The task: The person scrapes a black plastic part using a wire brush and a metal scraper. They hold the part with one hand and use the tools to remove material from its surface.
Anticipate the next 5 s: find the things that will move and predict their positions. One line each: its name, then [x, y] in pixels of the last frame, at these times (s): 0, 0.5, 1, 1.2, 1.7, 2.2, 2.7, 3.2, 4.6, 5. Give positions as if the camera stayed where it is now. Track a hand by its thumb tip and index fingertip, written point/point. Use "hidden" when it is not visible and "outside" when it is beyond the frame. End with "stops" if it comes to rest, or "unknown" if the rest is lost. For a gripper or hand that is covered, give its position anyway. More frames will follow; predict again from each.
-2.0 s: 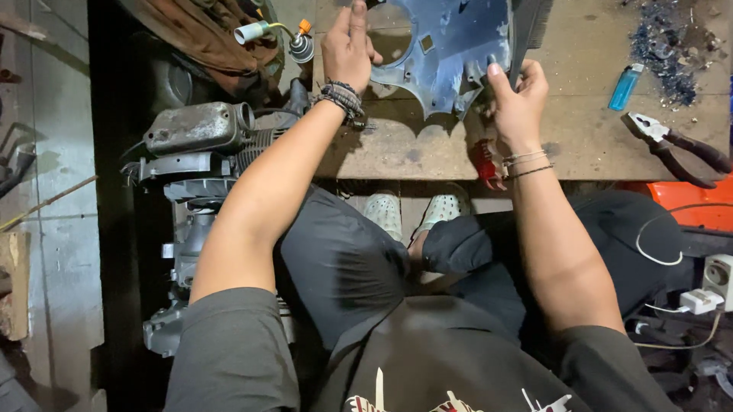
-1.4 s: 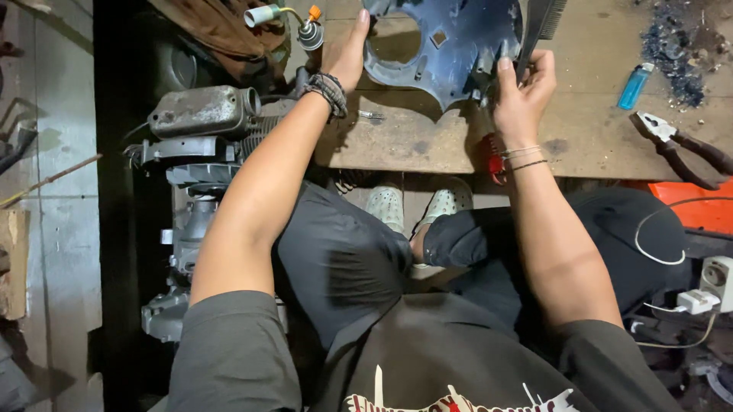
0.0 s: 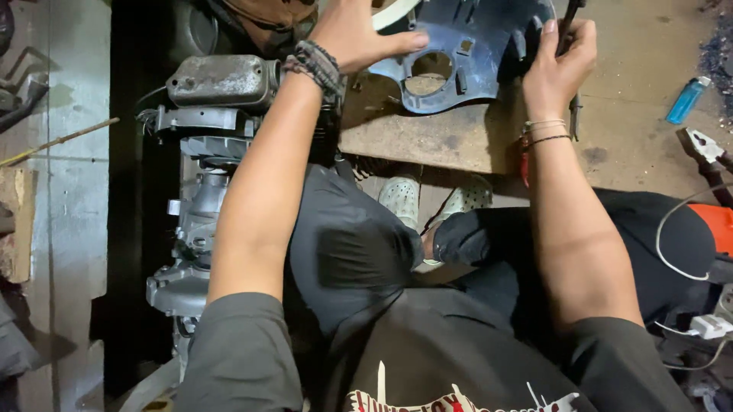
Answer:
dark blue-black plastic cover: [472, 41] [476, 38] [480, 35] [485, 37] [487, 37] [460, 8] [461, 7] [468, 4] outside outside
black tint brush with tail handle: [566, 23] outside [533, 100] [510, 99] [608, 97] [637, 66] stops
wire brush with red handle: [526, 158] [526, 158] [526, 158] [526, 158] [526, 158] [563, 129] [544, 92] [546, 82] [547, 83] [565, 79]
right hand: [557, 21]/[559, 41] outside/[566, 10] [557, 117]/[554, 127] [541, 119]/[533, 100] [638, 112]/[619, 98] [534, 153]/[547, 151] [526, 104]/[533, 118] [527, 98]/[533, 113] [529, 100]/[538, 113] [541, 96]/[552, 112]

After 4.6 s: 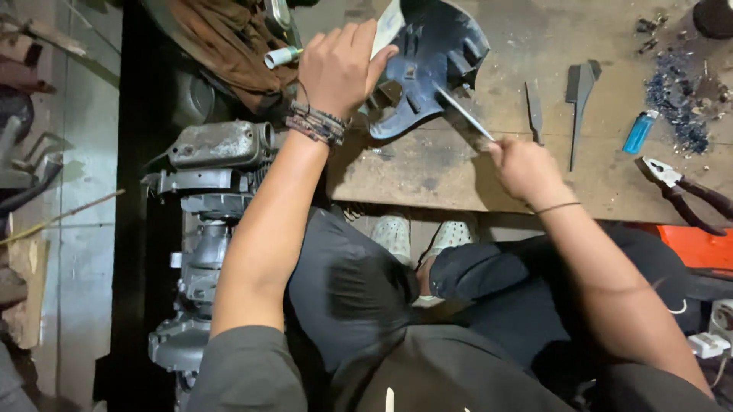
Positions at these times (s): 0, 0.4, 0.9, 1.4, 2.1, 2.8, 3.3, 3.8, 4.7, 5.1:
wire brush with red handle: [487, 136] [500, 132] [501, 127] [489, 132] [494, 121] [474, 124] [487, 135] [492, 135] [495, 134] [503, 129]
right hand: [488, 142]/[500, 152] [498, 138]/[512, 150] [494, 135]/[512, 145] [485, 137]/[496, 149] [479, 128]/[489, 145] [470, 124]/[482, 150] [484, 137]/[490, 163] [484, 134]/[494, 163] [484, 137]/[494, 163] [491, 134]/[502, 158]

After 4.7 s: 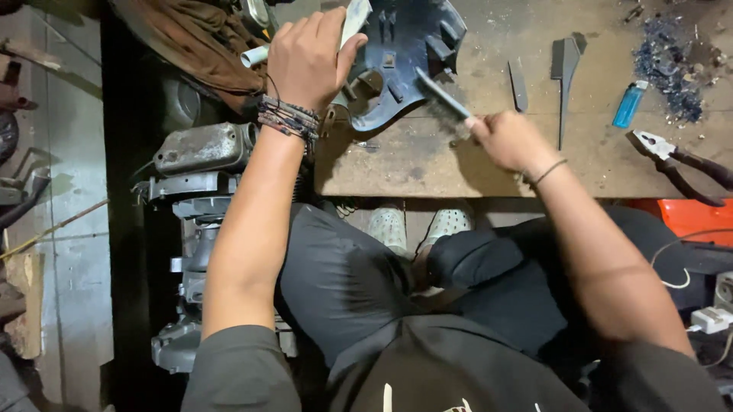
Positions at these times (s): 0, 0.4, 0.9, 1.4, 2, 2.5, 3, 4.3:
wire brush with red handle: [468, 117] [479, 110] [477, 109] [482, 112] [465, 115] [460, 106] [479, 115] [490, 114]
left hand: [364, 38]/[343, 17] [362, 40]/[342, 19] [363, 40]/[343, 15] [361, 40]/[343, 15] [359, 34]/outside [347, 29]/[325, 17] [350, 28]/[328, 6] [349, 30]/[328, 17]
right hand: [468, 121]/[481, 147] [474, 117]/[489, 142] [476, 118]/[490, 145] [476, 117]/[494, 135] [464, 119]/[488, 140] [460, 112]/[481, 135] [483, 114]/[506, 142] [484, 113]/[511, 133]

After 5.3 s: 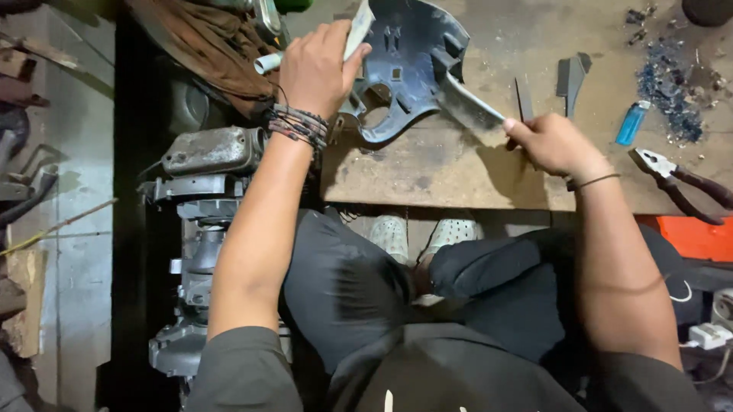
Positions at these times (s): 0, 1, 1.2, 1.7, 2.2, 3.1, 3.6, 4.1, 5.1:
wire brush with red handle: [505, 121] [491, 118] [477, 123] [464, 136] [464, 138] [476, 124] [475, 126] [473, 127] [468, 131]
left hand: [367, 45]/[348, 29] [367, 44]/[351, 18] [366, 45]/[352, 16] [371, 44]/[355, 14] [378, 46]/[366, 13] [375, 48]/[355, 28] [374, 57]/[356, 29] [375, 59]/[355, 34] [373, 52]/[355, 32]
right hand: [502, 122]/[518, 157] [486, 121]/[509, 143] [482, 127]/[501, 147] [471, 132]/[485, 155] [472, 134]/[484, 157] [472, 129]/[485, 157] [469, 140]/[479, 160] [471, 137]/[484, 157] [471, 133]/[483, 161]

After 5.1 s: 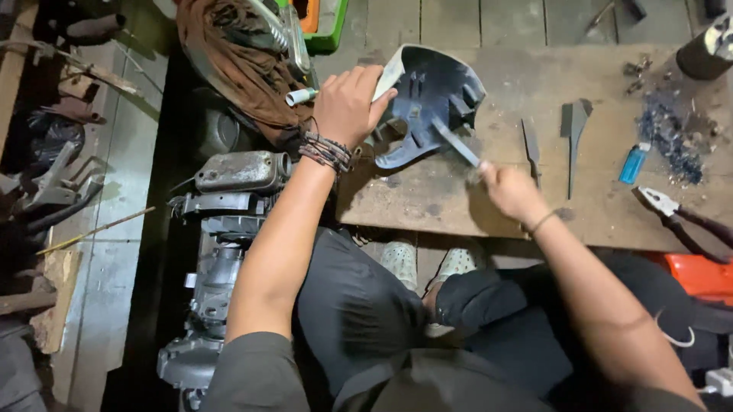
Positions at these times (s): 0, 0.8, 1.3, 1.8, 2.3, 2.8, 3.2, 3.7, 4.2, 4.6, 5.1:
wire brush with red handle: [478, 164] [481, 158] [484, 160] [501, 165] [489, 158] [481, 166] [480, 162] [468, 167] [499, 177] [494, 162] [487, 161]
right hand: [481, 165]/[492, 192] [485, 161]/[500, 188] [489, 157]/[503, 182] [500, 161]/[525, 190] [491, 161]/[508, 189] [480, 168]/[500, 196] [479, 163]/[496, 188] [473, 166]/[485, 196] [498, 170]/[511, 205] [493, 161]/[512, 188] [488, 164]/[496, 195]

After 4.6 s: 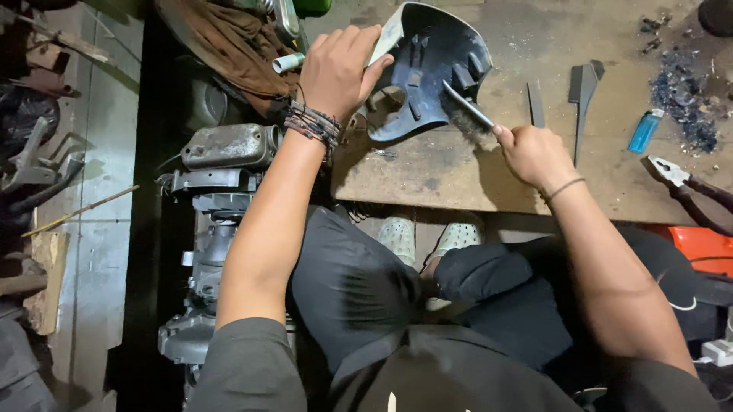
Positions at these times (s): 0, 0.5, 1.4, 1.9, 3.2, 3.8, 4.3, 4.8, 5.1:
wire brush with red handle: [494, 128] [486, 128] [493, 136] [500, 135] [476, 135] [494, 130] [488, 128] [483, 137] [513, 135]
left hand: [391, 53]/[378, 31] [388, 51]/[375, 28] [393, 51]/[380, 29] [390, 51]/[375, 32] [385, 49]/[372, 30] [373, 48]/[362, 33] [382, 47]/[372, 25] [384, 49]/[372, 26] [380, 52]/[369, 30]
right hand: [493, 127]/[513, 156] [488, 130]/[496, 164] [499, 133]/[514, 162] [499, 132]/[519, 158] [483, 138]/[498, 160] [493, 133]/[514, 151] [489, 129]/[512, 158] [485, 137]/[507, 166] [509, 136]/[538, 166]

